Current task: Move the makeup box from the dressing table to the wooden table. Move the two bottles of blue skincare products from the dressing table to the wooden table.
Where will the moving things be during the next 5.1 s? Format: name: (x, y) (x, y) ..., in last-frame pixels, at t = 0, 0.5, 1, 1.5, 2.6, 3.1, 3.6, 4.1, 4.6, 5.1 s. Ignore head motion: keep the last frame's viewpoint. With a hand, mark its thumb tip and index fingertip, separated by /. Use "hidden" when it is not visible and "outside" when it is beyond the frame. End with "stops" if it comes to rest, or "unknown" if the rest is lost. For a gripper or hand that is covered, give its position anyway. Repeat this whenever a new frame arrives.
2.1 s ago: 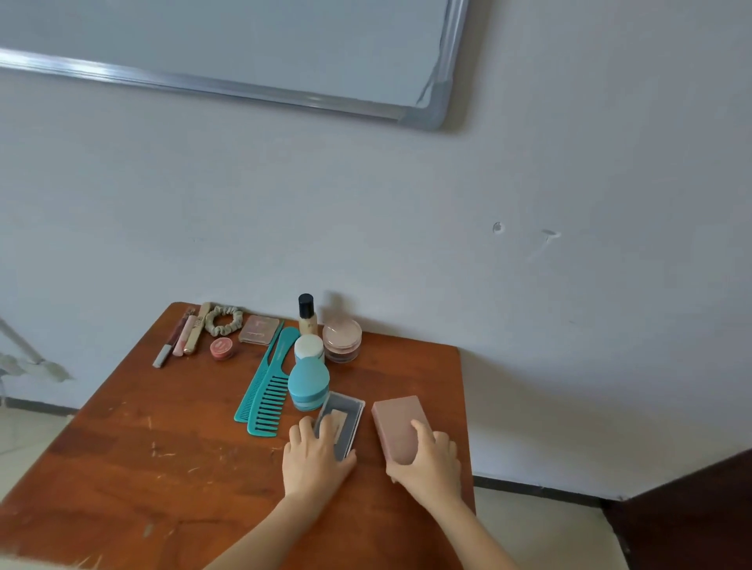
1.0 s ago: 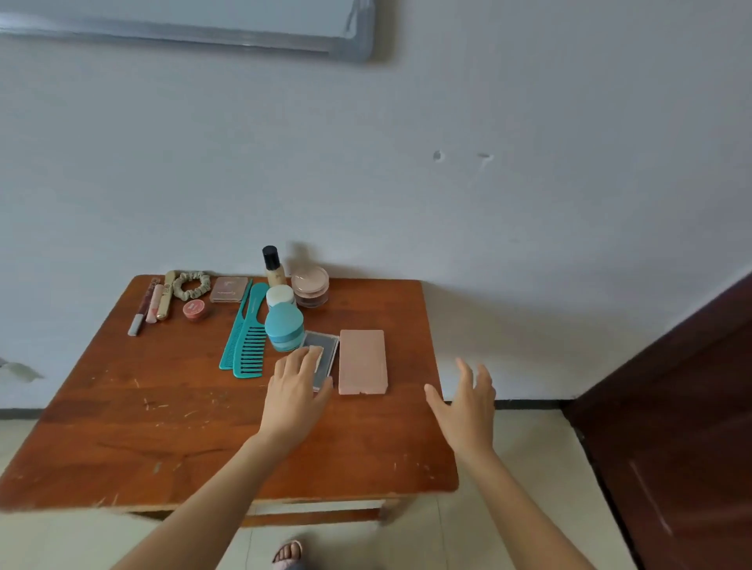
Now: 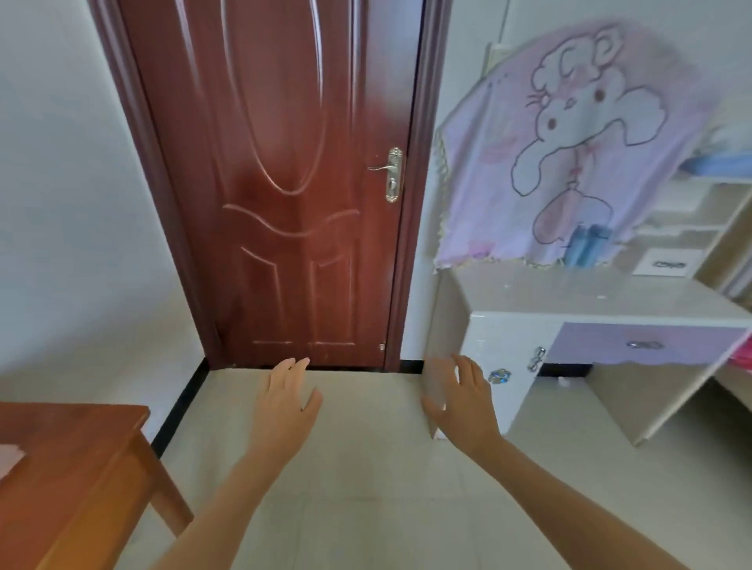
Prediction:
blue bottle with white pump: (576, 247) (576, 247) (576, 247) (576, 247) (576, 247) (576, 247) (579, 244) (577, 245) (587, 279) outside
blue bottle with round cap: (595, 247) (595, 247) (595, 247) (595, 247) (595, 247) (595, 247) (594, 245) (601, 242) (597, 262) (693, 343)
left hand: (311, 385)/(300, 355) (684, 459)/(663, 425) (712, 405)/(699, 391) (733, 344)/(688, 339) (602, 244)/(588, 233) (591, 238)/(580, 226) (586, 245)/(570, 238) (585, 245)/(570, 239) (595, 275)/(587, 272) outside
right hand: (422, 393)/(437, 356) outside outside outside (650, 247)/(649, 235) (608, 239)/(611, 230) (594, 241)/(596, 231) (599, 241)/(598, 228) (606, 266)/(594, 240) (724, 346)/(692, 318)

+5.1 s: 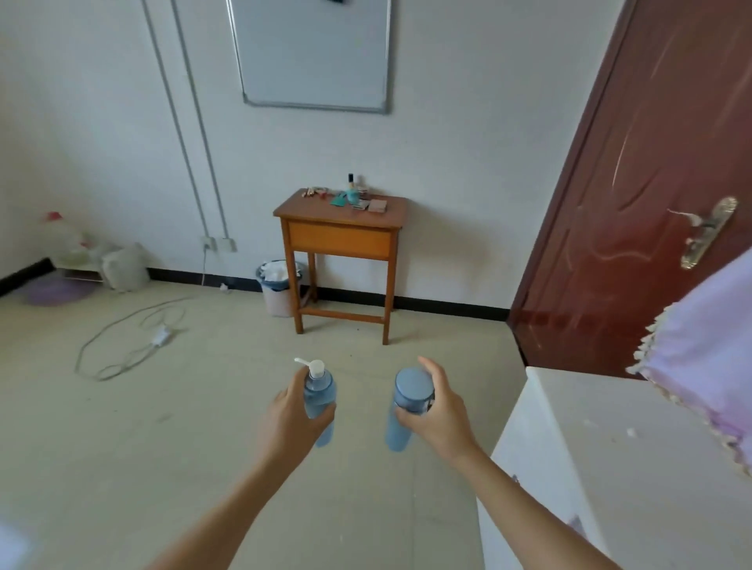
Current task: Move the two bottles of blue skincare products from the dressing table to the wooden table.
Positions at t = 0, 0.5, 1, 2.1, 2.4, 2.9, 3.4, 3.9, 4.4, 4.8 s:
blue bottle with white pump: (320, 403) (202, 383) (231, 292) (299, 219) (333, 198) (354, 186) (368, 170) (376, 176) (375, 181) (376, 182)
blue bottle with round cap: (408, 408) (294, 380) (299, 292) (347, 228) (379, 209) (388, 199) (397, 186) (403, 193) (395, 195) (393, 198)
left hand: (329, 404)/(316, 379) (211, 376)/(190, 348) (238, 288)/(221, 270) (304, 216)/(297, 205) (337, 196)/(332, 186) (357, 185)/(351, 176) (371, 172)/(366, 164) (378, 175)/(374, 170) (377, 179)/(372, 175) (379, 181)/(373, 176)
right hand: (389, 411)/(413, 358) (263, 373)/(290, 324) (276, 281)/(291, 246) (333, 211)/(341, 192) (366, 194)/(374, 177) (378, 184)/(385, 169) (386, 171)/(394, 158) (392, 174)/(401, 166) (386, 176)/(394, 169) (384, 178)/(392, 171)

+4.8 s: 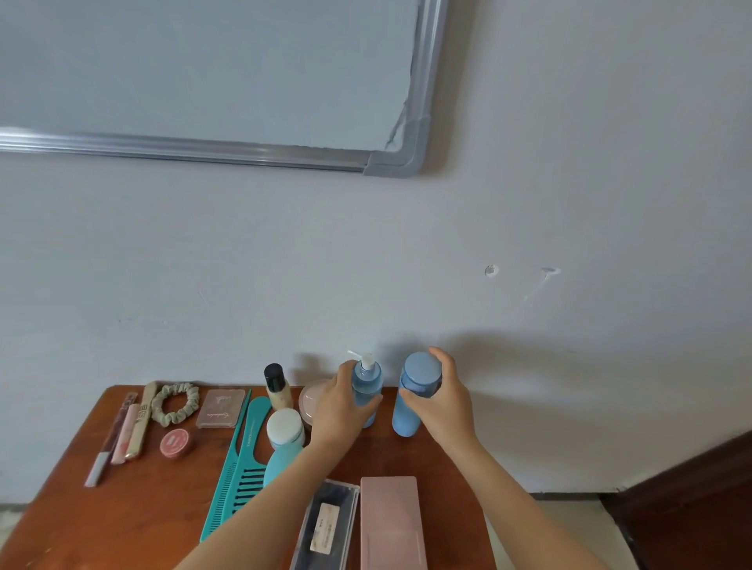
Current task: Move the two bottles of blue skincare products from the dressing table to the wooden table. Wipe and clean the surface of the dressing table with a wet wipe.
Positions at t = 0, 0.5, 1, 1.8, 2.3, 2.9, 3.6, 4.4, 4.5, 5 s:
blue bottle with round cap: (415, 394) (419, 383) (432, 364) (432, 364) hidden hidden hidden hidden hidden hidden
left hand: (378, 390)/(354, 362) (378, 394)/(352, 358) (292, 440)/(283, 410) outside unknown
right hand: (398, 391)/(423, 350) (405, 386)/(427, 345) (370, 407)/(367, 379) outside unknown

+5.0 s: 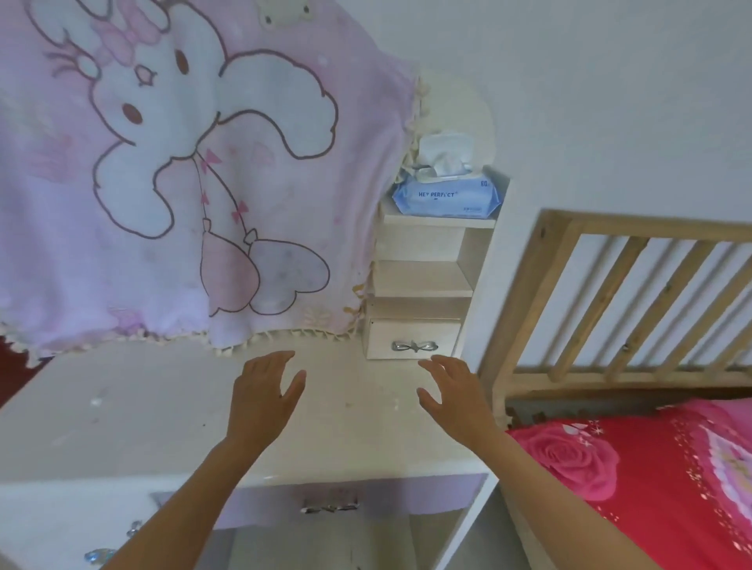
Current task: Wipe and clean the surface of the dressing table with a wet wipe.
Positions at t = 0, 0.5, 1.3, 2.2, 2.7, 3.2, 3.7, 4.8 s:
white wet wipe: (447, 162) (447, 162) (448, 164) (440, 159) (468, 120) (436, 179) (393, 254) (389, 306)
left hand: (300, 373)/(290, 355) (412, 214)/(402, 199) (429, 185)/(420, 176) (428, 188)/(420, 175) (423, 176)/(416, 166) (406, 157)/(398, 140) (390, 233)/(380, 207) (386, 304)/(377, 280)
right hand: (418, 386)/(419, 356) (463, 187)/(460, 175) (461, 147)/(458, 152) (455, 146)/(455, 155) (489, 98)/(496, 100) (458, 175)/(462, 171) (406, 244)/(405, 222) (391, 290)/(397, 284)

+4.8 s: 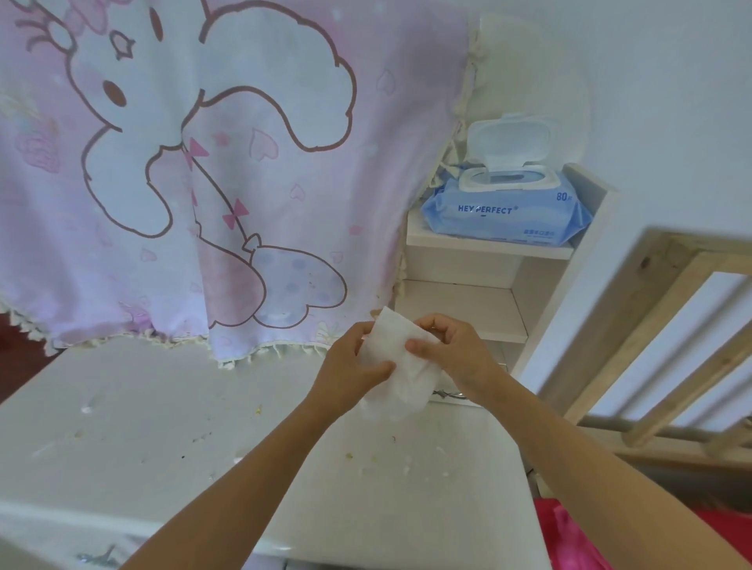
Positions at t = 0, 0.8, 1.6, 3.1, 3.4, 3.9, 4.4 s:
white wet wipe: (397, 364) (485, 437) (447, 442) (414, 419) (310, 437) (325, 401) outside
left hand: (394, 361)/(386, 326) (354, 489)/(355, 470) (339, 545)/(323, 510) (225, 562)/(209, 534) (155, 531)/(143, 505) (109, 529)/(106, 491) (91, 544)/(109, 489)
right hand: (402, 343)/(409, 338) (511, 432)/(505, 421) (460, 439)/(450, 416) (443, 442)/(421, 419) (339, 445)/(313, 422) (349, 419)/(335, 398) (197, 562)/outside

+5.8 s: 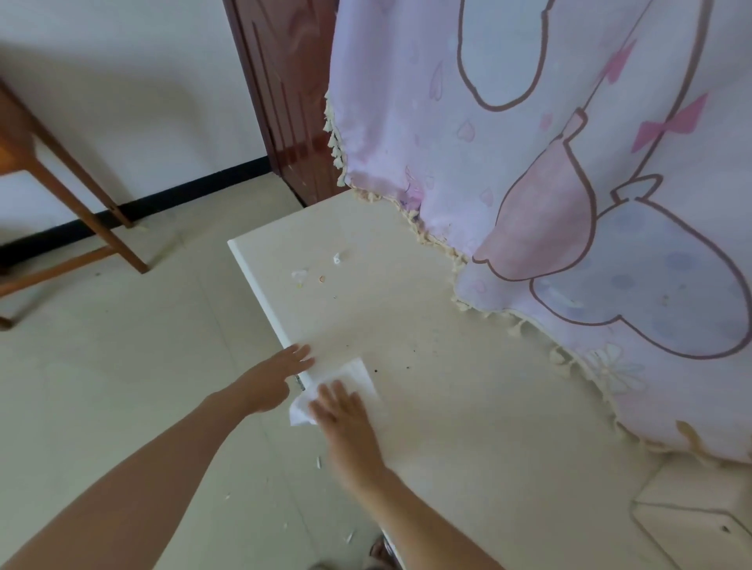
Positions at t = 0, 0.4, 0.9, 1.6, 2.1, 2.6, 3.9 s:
white wet wipe: (337, 394) (349, 375) (368, 314) (421, 305) (270, 266) (386, 231) (327, 212)
left hand: (271, 376)/(311, 343) (262, 372)/(306, 346) (253, 303)/(278, 292) (244, 259)/(263, 238) (223, 242)/(260, 231) (222, 242)/(260, 230) (231, 231)/(243, 216)
right hand: (343, 420)/(314, 394) (397, 391)/(366, 350) (378, 343)/(373, 305) (413, 328)/(423, 307) (273, 291)/(260, 262) (396, 250)/(397, 231) (303, 217)/(314, 205)

